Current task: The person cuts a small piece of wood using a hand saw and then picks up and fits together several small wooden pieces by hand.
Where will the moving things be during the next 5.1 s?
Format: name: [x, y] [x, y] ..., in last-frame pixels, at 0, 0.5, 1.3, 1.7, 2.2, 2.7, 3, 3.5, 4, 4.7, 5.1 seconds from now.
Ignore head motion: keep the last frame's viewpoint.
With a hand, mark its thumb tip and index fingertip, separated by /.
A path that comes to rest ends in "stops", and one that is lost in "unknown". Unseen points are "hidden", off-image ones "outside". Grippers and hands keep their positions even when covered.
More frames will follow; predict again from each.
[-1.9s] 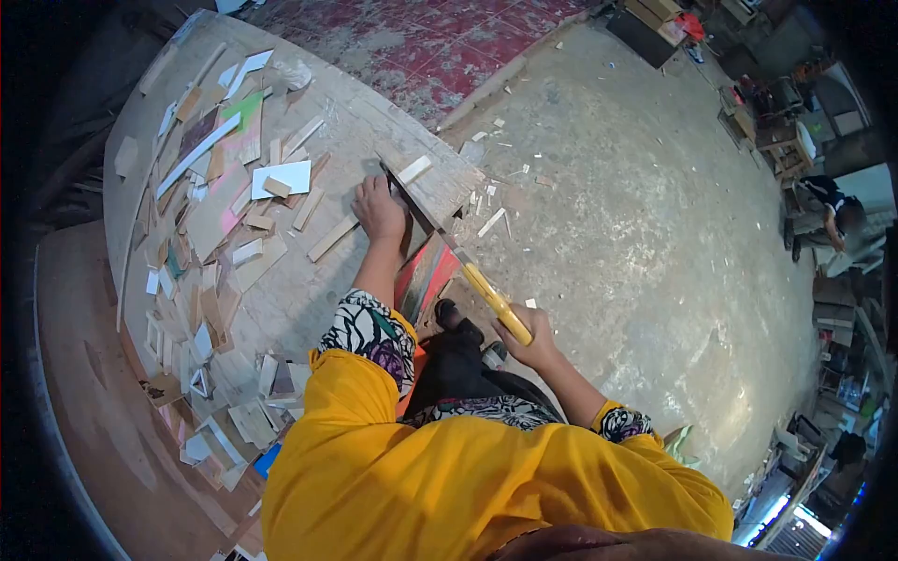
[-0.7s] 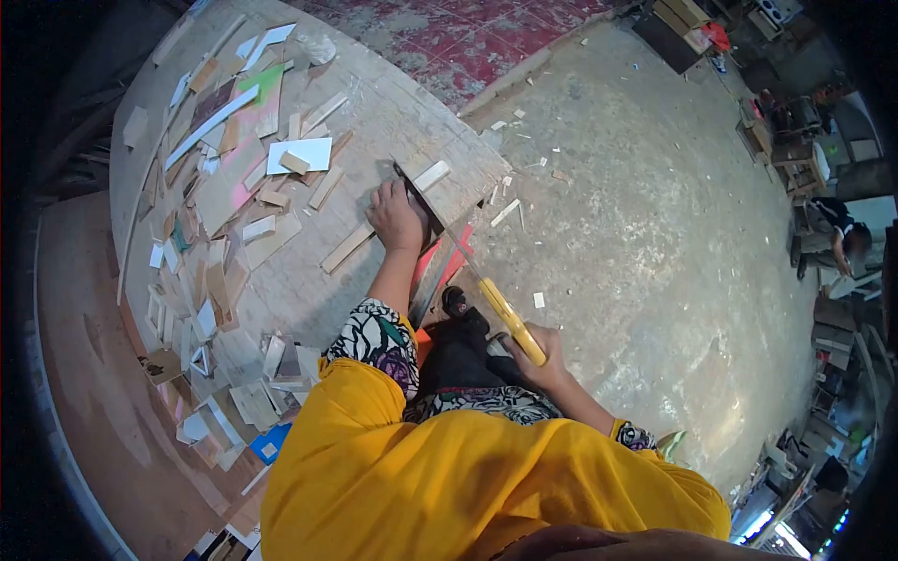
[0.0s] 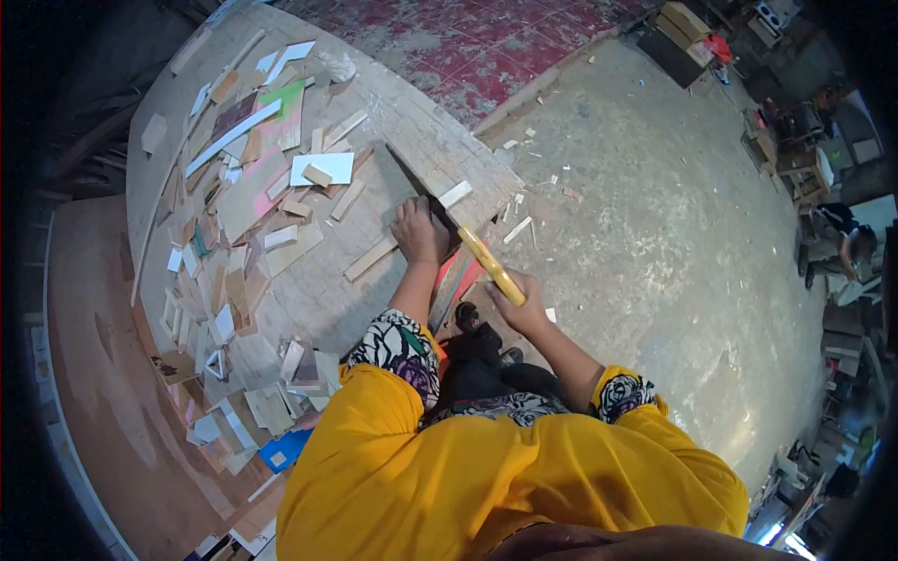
hand saw with yellow handle: [453, 224] [482, 253] [454, 233] [461, 246] [452, 247] [445, 234] [456, 242] [483, 286] [469, 261] [452, 233] [470, 209]
long wooden strip: [403, 234] [397, 226] [404, 246] [397, 240] [396, 241] [401, 241] [396, 236] [394, 235] [399, 237] [385, 257] [383, 258]
left hand: [431, 213]/[427, 200] [426, 208]/[417, 194] [432, 230]/[425, 216] [428, 222]/[419, 206] [421, 217]/[416, 207] [431, 227]/[426, 213] [423, 214]/[415, 198] [426, 214]/[417, 201] [427, 219]/[422, 204] [440, 227]/[435, 212] [447, 225]/[448, 211]
right hand: [489, 289]/[494, 286] [512, 324]/[520, 324] [492, 317]/[501, 322] [507, 330]/[516, 332] [493, 318]/[501, 321] [486, 299]/[491, 300] [503, 314]/[509, 313] [527, 365]/[528, 359] [505, 330]/[510, 331] [490, 301]/[498, 299] [534, 282]/[543, 281]

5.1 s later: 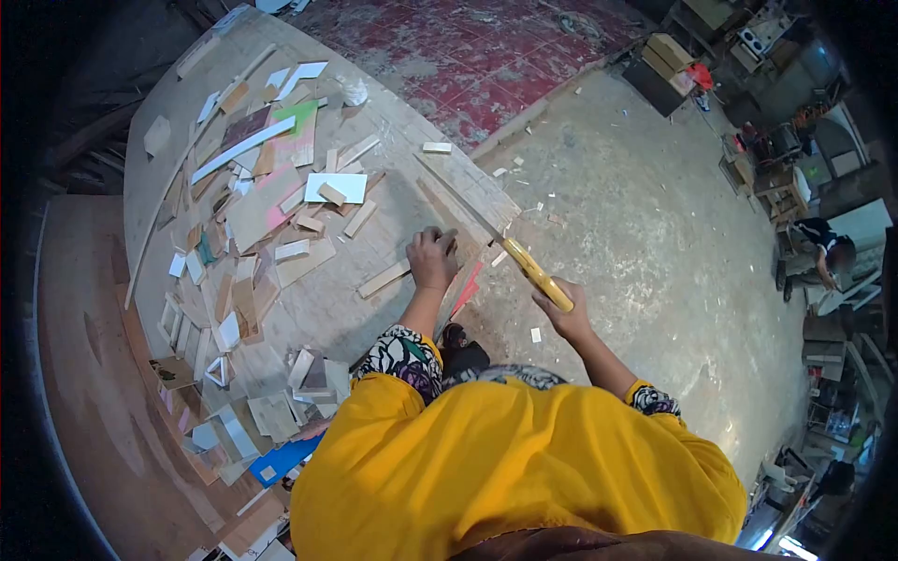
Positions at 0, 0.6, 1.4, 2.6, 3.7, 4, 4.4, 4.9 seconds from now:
hand saw with yellow handle: [492, 230] [437, 162] [383, 139] stops
long wooden strip: [393, 273] [393, 268] [399, 260] [425, 146] [421, 150] [416, 158] stops
small wooden block: [436, 147] [436, 147] [434, 154] [435, 110] [441, 113] [435, 109] [440, 125] [441, 114]
left hand: [452, 245]/[454, 234] [457, 242]/[459, 232] [429, 244]/[418, 233] [435, 143]/[426, 117] [431, 137]/[436, 128] [429, 134]/[435, 134] [425, 144]/[445, 159] [428, 137]/[445, 142]
right hand: [532, 295]/[540, 294] [482, 229]/[490, 221] [446, 152]/[446, 145] [434, 133]/[436, 87] [446, 108]/[444, 89] [444, 107]/[443, 88] [461, 130]/[436, 106] [457, 112]/[438, 98]

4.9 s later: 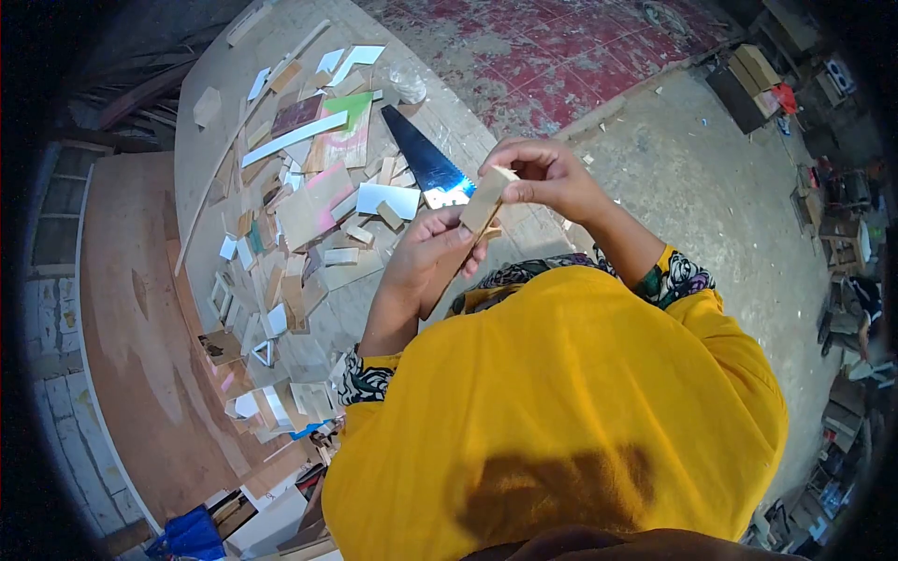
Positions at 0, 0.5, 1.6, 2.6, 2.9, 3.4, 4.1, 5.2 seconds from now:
long wooden strip: [459, 247] [452, 241] [454, 221] [447, 264] [448, 262] [449, 254] [444, 237] [453, 238]
small wooden block: [487, 198] [485, 188] [498, 178] [480, 228] [480, 231] [478, 228] [468, 203] [477, 210]
dark pencil: hidden hidden hidden hidden [436, 264] [437, 263] [434, 254] [441, 241]
left hand: [470, 225]/[491, 223] [467, 211]/[475, 224] [475, 224]/[479, 200] [455, 271]/[451, 248] [457, 263]/[447, 246] [462, 257]/[448, 258] [448, 240]/[444, 239] [461, 233]/[452, 243]
right hand: [505, 201]/[486, 177] [504, 179]/[489, 167] [518, 174]/[504, 158] [502, 227]/[488, 213] [505, 230]/[489, 215] [501, 229]/[481, 212] [485, 194]/[484, 182] [489, 196]/[491, 194]

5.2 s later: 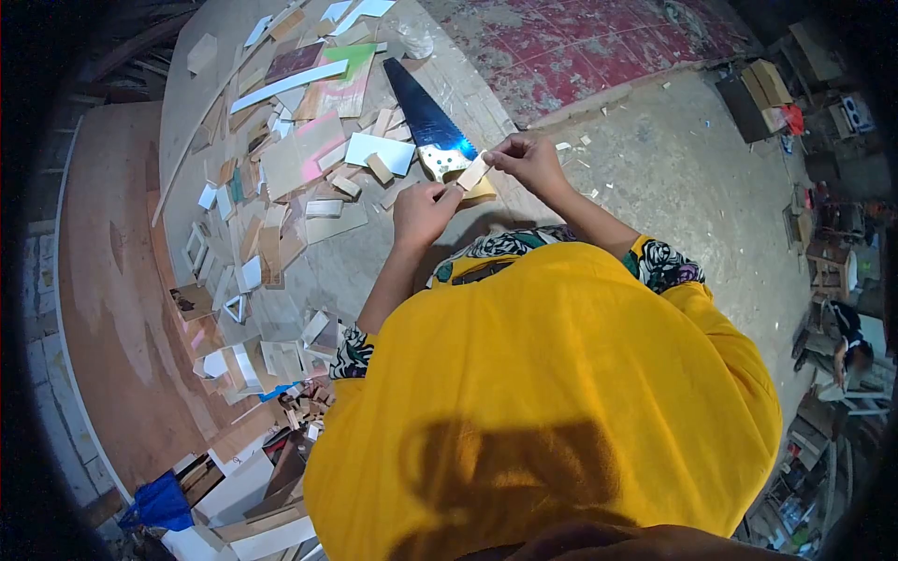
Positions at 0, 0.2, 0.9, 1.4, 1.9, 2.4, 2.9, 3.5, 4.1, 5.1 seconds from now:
hand saw with yellow handle: [436, 130] [436, 130] [436, 130] [437, 136] [537, 157] [547, 257] [519, 275] [510, 283] [501, 275] [494, 261]
long wooden strip: [448, 195] [452, 202] [435, 224] [417, 222] [459, 227] [471, 215] [466, 211] [466, 211] [455, 220] [457, 222]
small wooden block: [474, 171] [473, 181] [397, 177] [388, 197] stops
dark pencil: [435, 198] [433, 202] hidden hidden [446, 226] [438, 234] [432, 226] [433, 226] [458, 216] hidden
left hand: [458, 190]/[446, 201] [458, 198]/[450, 211] [435, 229]/[427, 242] [414, 230]/[407, 242] [462, 228]/[453, 227] [472, 222]/[459, 212] [461, 214]/[456, 208] stops
right hand: [491, 156]/[492, 155] [484, 162]/[481, 153] [419, 178]/[405, 162] [456, 212]/[459, 193] [565, 232]/[565, 215] [571, 342]/[571, 336] [538, 342]/[541, 335] [517, 352]/[520, 345] [507, 348]/[512, 342] [498, 335]/[507, 332]

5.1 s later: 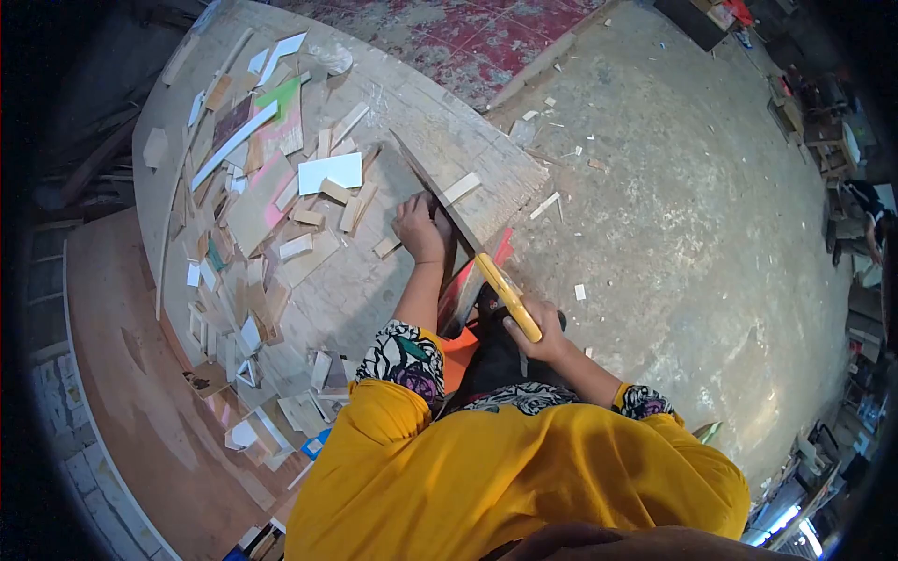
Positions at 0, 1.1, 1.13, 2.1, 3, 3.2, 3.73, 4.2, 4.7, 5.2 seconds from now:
hand saw with yellow handle: [466, 236] [486, 248] [487, 248] [502, 264] [481, 233] [482, 239] [485, 244] [494, 250] [515, 278] [522, 280]
long wooden strip: [428, 215] [443, 223] [442, 223] [443, 220] [450, 235] stops
left hand: [429, 207]/[428, 196] [451, 217]/[444, 205] [451, 217]/[444, 204] [454, 217]/[445, 206] [464, 231]/[457, 219] [462, 228]/[454, 215] [459, 228]/[452, 216] [459, 225]/[453, 215] [462, 222]/[453, 212] [459, 224]/[449, 208]
right hand: [506, 321]/[515, 315] [527, 335]/[535, 329] [526, 333]/[534, 326] [547, 347]/[551, 339] [526, 305]/[532, 298] [525, 310]/[537, 310] [532, 316]/[537, 312] [535, 317]/[540, 314] [555, 356]/[554, 348] [563, 359]/[568, 355]

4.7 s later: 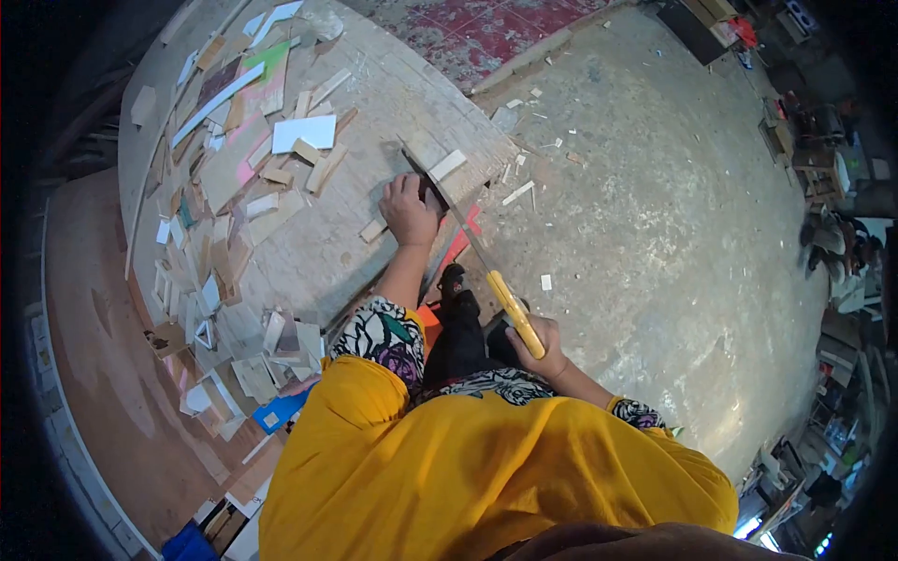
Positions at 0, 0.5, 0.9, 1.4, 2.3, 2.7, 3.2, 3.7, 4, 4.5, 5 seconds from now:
hand saw with yellow handle: [474, 247] [481, 249] [485, 253] [495, 259] [502, 260] [474, 234] [477, 242] [481, 248] [444, 199] [457, 214] [467, 234]
right hand: [511, 332]/[510, 322] [518, 334]/[524, 331] [526, 334]/[533, 332] [541, 344]/[549, 337] [545, 343]/[558, 342] [512, 316]/[522, 314] [513, 322]/[519, 318] [513, 325]/[517, 321] [478, 269]/[490, 272] [491, 290]/[494, 285] [500, 305]/[503, 302]

